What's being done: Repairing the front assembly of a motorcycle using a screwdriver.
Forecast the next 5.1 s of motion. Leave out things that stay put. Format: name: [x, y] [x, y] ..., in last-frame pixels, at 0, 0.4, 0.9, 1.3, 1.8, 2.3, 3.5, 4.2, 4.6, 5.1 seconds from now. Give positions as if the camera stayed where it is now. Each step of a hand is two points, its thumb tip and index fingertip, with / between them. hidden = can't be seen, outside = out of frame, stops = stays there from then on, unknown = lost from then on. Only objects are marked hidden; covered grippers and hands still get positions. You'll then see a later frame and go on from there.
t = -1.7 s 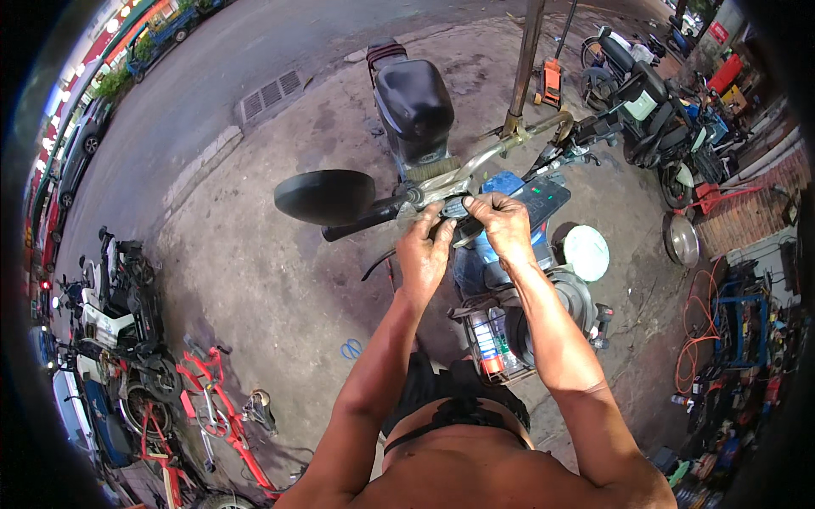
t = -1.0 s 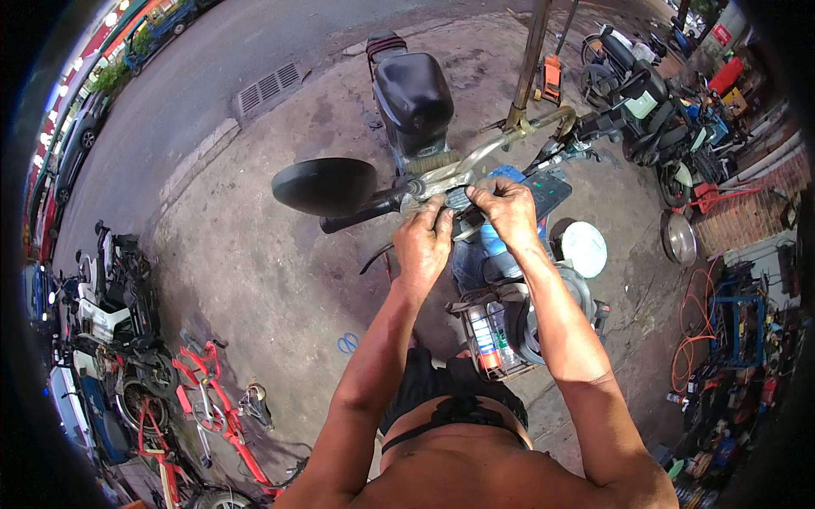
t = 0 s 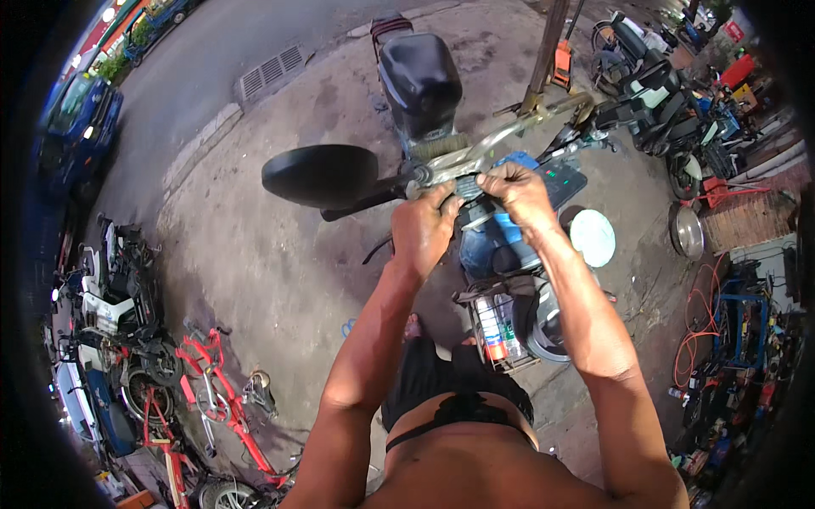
red and black screwdriver: hidden hidden hidden hidden [515, 343] [515, 343] [519, 452] [444, 464] [442, 433] [437, 413]
left hand: [457, 200]/[449, 182] [468, 290]/[464, 279] [499, 306]/[497, 286] [461, 380]/[463, 370] [482, 424]/[486, 415] [466, 389]/[467, 384] [496, 452]/[507, 439] [451, 461]/[410, 452] [447, 438]/[405, 417] [414, 413]/[379, 383]
right hand: [477, 174]/[485, 182] [520, 246]/[507, 255] [532, 267]/[500, 263] [479, 347]/[463, 344] [492, 413]/[482, 411] [501, 407]/[494, 402] [572, 432]/[567, 428] [535, 330]/[523, 330] [532, 312]/[514, 308] [517, 297]/[504, 298]

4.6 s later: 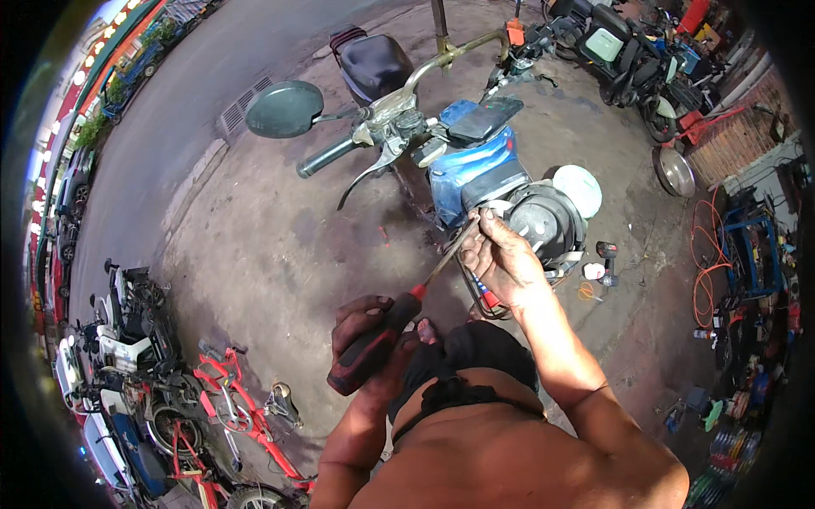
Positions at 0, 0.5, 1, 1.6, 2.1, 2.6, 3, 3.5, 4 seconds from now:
red and black screwdriver: [402, 312] [389, 282] [340, 246] [338, 122] [380, 64] [410, 61] [364, 58] [299, 111] [307, 104]
left hand: [421, 338]/[372, 314] [380, 307]/[346, 283] [361, 274]/[343, 247] [362, 126]/[344, 105] [390, 82]/[380, 71] [403, 79]/[399, 65] [375, 79]/[372, 58] [327, 107]/[308, 90] [338, 100]/[316, 79]
right hand: [490, 212]/[473, 215] [475, 205]/[465, 212] [438, 196]/[431, 205] [415, 156]/[414, 145] [411, 140]/[408, 129] [410, 138]/[408, 130] [411, 135]/[411, 128] [426, 127]/[414, 134] [428, 129]/[419, 129]

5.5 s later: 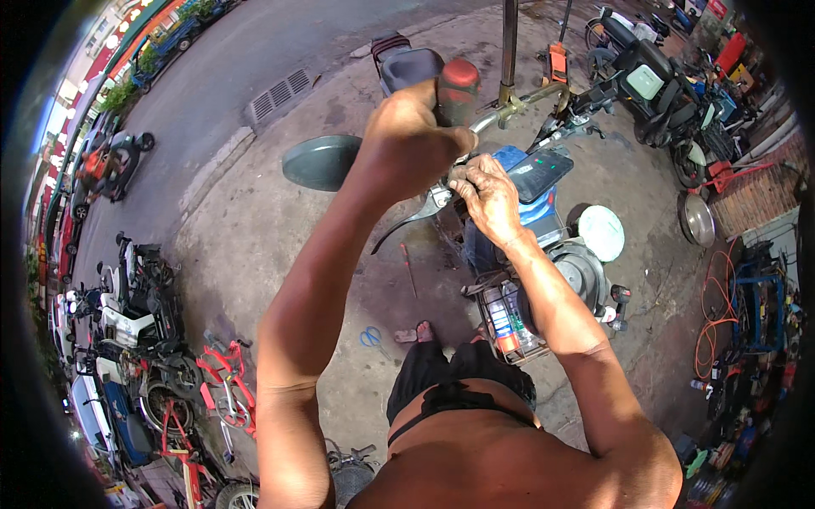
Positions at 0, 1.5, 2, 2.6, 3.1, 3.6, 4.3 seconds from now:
red and black screwdriver: [457, 99] [456, 100] [450, 125] [444, 149] [446, 105] [430, 116] [415, 121]
left hand: [465, 135]/[455, 118] [478, 104]/[450, 61] [473, 106]/[456, 72] [447, 111]/[432, 77] [470, 120]/[449, 72] [459, 131]/[461, 84] [438, 137]/[428, 95]
right hand: [454, 185]/[454, 174] [442, 162]/[452, 137] [435, 160]/[447, 138] [519, 170]/[511, 157] [512, 225]/[502, 217] [513, 219]/[499, 214] [515, 200]/[505, 202]

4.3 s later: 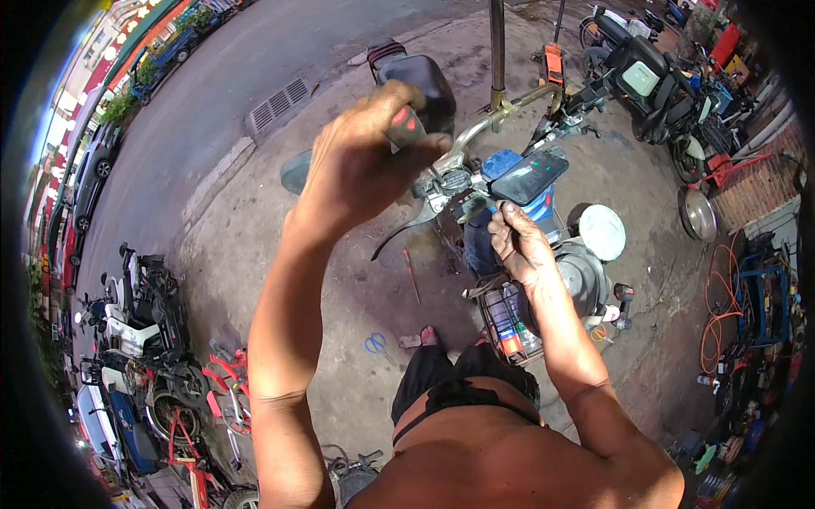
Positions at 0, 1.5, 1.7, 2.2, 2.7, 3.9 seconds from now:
red and black screwdriver: [407, 130] [393, 236] [393, 235] [391, 238] [398, 243] [446, 124]
left hand: [430, 145]/[419, 104] [358, 262]/[327, 229] [358, 259]/[327, 228] [355, 264]/[327, 232] [380, 276]/[358, 246] [456, 128]/[459, 114]
right hand: [511, 203]/[502, 206] [505, 197]/[491, 199] [507, 197]/[492, 198] [504, 199]/[490, 200] [499, 201]/[487, 203] [468, 180]/[467, 171]

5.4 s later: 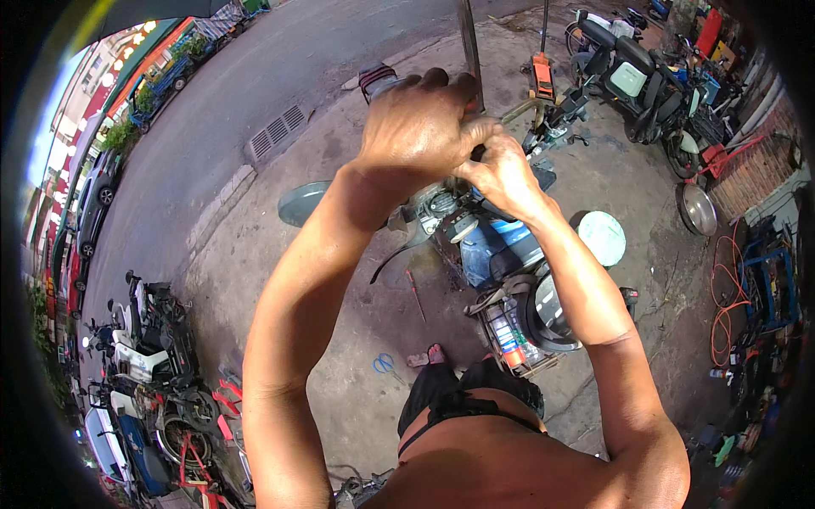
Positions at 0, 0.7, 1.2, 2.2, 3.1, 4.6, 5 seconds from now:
red and black screwdriver: hidden hidden hidden hidden hidden [459, 121] [429, 110]
left hand: [466, 129]/[467, 103] [478, 131]/[474, 102] [469, 121]/[468, 90] [475, 128]/[466, 97] [481, 115]/[472, 90] [499, 119]/[485, 124] [472, 109]/[463, 111]
right hand: [451, 169]/[453, 148] [457, 166]/[450, 147] [450, 155]/[448, 136] [450, 159]/[450, 133] [449, 161]/[461, 141] [447, 210]/[453, 190] [444, 211]/[451, 191]

